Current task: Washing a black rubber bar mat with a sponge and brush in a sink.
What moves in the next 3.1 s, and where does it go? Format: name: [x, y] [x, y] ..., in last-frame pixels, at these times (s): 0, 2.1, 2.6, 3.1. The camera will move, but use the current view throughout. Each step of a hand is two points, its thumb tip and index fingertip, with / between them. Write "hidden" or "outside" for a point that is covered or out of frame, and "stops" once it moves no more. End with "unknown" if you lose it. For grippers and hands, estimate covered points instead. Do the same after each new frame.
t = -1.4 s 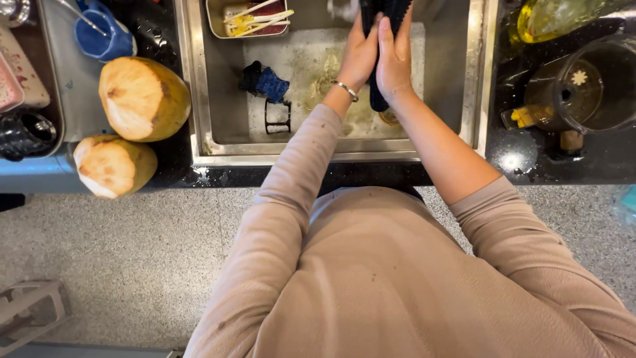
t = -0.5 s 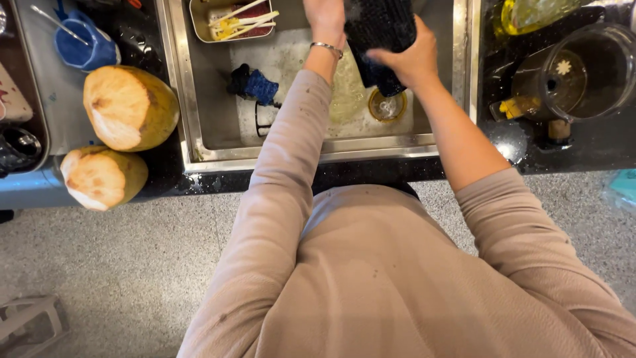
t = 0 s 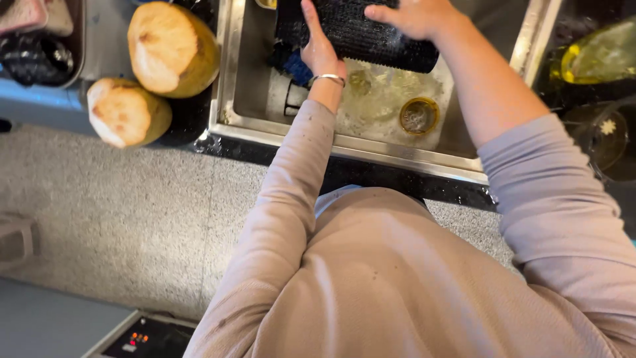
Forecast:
black rubber bar mat: [358, 30] [403, 28] [389, 12] outside
right hand: [366, 21]/[379, 6] [384, 33]/[407, 4] [379, 34]/outside [357, 20]/outside

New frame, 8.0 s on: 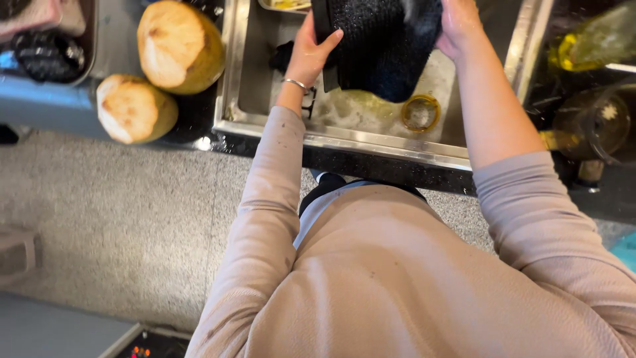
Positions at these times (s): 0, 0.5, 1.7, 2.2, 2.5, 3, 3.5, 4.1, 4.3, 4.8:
black rubber bar mat: [380, 42] [368, 71] [317, 93] [345, 67] [355, 26] [315, 27] [317, 40] [319, 21] [305, 18] [275, 47]
left hand: [340, 27]/[331, 3] [366, 29]/[368, 15] [272, 66]/[260, 60] [339, 3]/[328, 2] unknown
right hand: outside [401, 37]/[407, 18] [302, 87]/[313, 69] [350, 58]/[357, 50] [409, 39]/[384, 46] [369, 26]/[365, 24] [352, 45]/[359, 28] [325, 48]/[354, 17] [317, 64]/[327, 23] [282, 30]/[295, 11]

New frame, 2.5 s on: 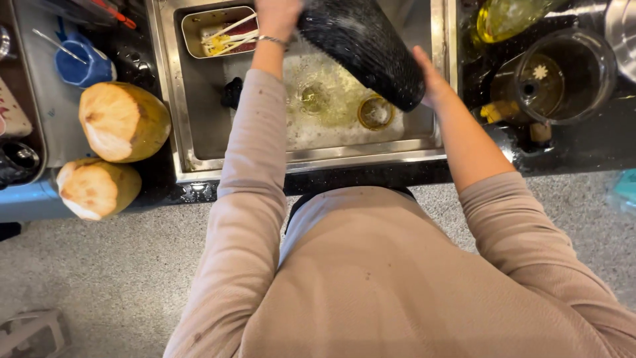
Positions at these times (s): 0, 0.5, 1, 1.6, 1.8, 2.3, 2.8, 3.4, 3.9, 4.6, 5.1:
black rubber bar mat: [360, 45] [326, 58] [328, 69] [333, 54] [319, 55] [291, 86] [302, 90] [321, 87] [305, 91] [336, 87] [336, 95]
right hand: [419, 47]/[390, 56] [380, 45]/[371, 42] [366, 67]/[368, 48] [343, 77]/[365, 42] [337, 94]/[342, 54] [298, 71]/[305, 48] [294, 78]/[306, 56] [332, 107]/[337, 73] [301, 64]/[306, 58] [363, 36]/[366, 28] [347, 50]/[348, 42]

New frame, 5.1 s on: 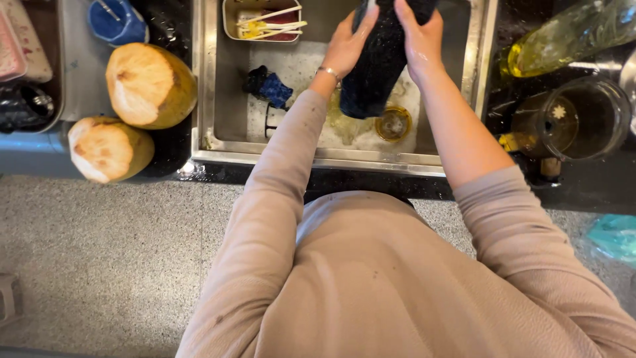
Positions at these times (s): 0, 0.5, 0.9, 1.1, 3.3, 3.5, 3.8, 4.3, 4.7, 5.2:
black rubber bar mat: [381, 55] [354, 61] [375, 70] [386, 56] [335, 40] [354, 34] [360, 57] [392, 56] [372, 66] [294, 54]
left hand: [380, 17]/[373, 15] [338, 30]/[326, 17] [390, 15]/[381, 3] [377, 9]/[377, 14] [272, 15]/[281, 15] [323, 9]/[322, 2] [355, 19]/[353, 17] outside/[370, 6] [321, 33]/[325, 16] [286, 87]/[283, 88]
right hand: [405, 3]/outside [361, 9]/[366, 11] [384, 34]/[379, 16] [374, 53]/[391, 8] unknown

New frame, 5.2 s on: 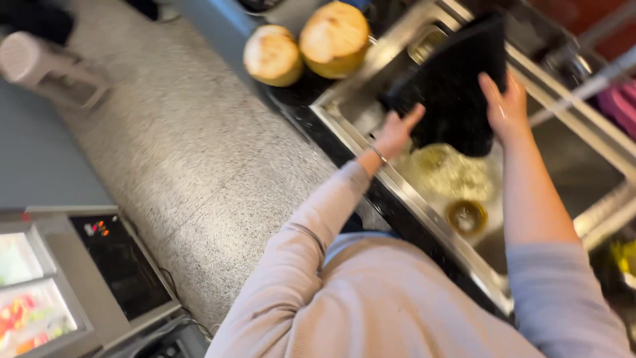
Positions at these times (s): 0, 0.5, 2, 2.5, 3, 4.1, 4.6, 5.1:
black rubber bar mat: [452, 89] [509, 91] [465, 110] [447, 101] [450, 101] [493, 153] [498, 162] [481, 139]
left hand: [421, 107]/[414, 108] [480, 100]/[484, 100] [449, 45]/[452, 53] [425, 33]/[431, 44] [420, 28]/[430, 30] [507, 92]/[513, 99] [498, 104]/[488, 109] unknown
right hand: [482, 76]/[487, 66] [539, 71]/[536, 68] [543, 106]/[528, 95] [531, 87]/[507, 84] [519, 84]/[525, 81] [544, 139]/[549, 128] [565, 148]/[568, 149] [525, 121]/[533, 120]

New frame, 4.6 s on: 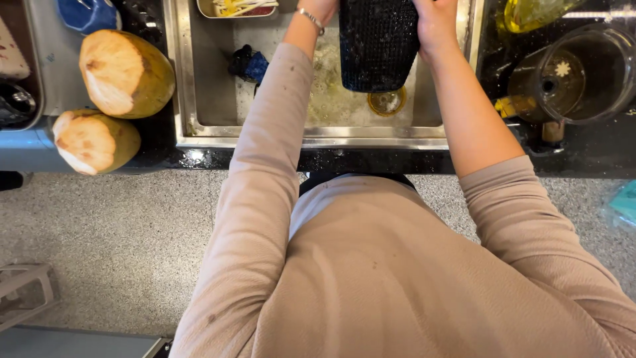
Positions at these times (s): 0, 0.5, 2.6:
black rubber bar mat: [379, 40] [346, 49] outside
right hand: outside [361, 3]/outside outside

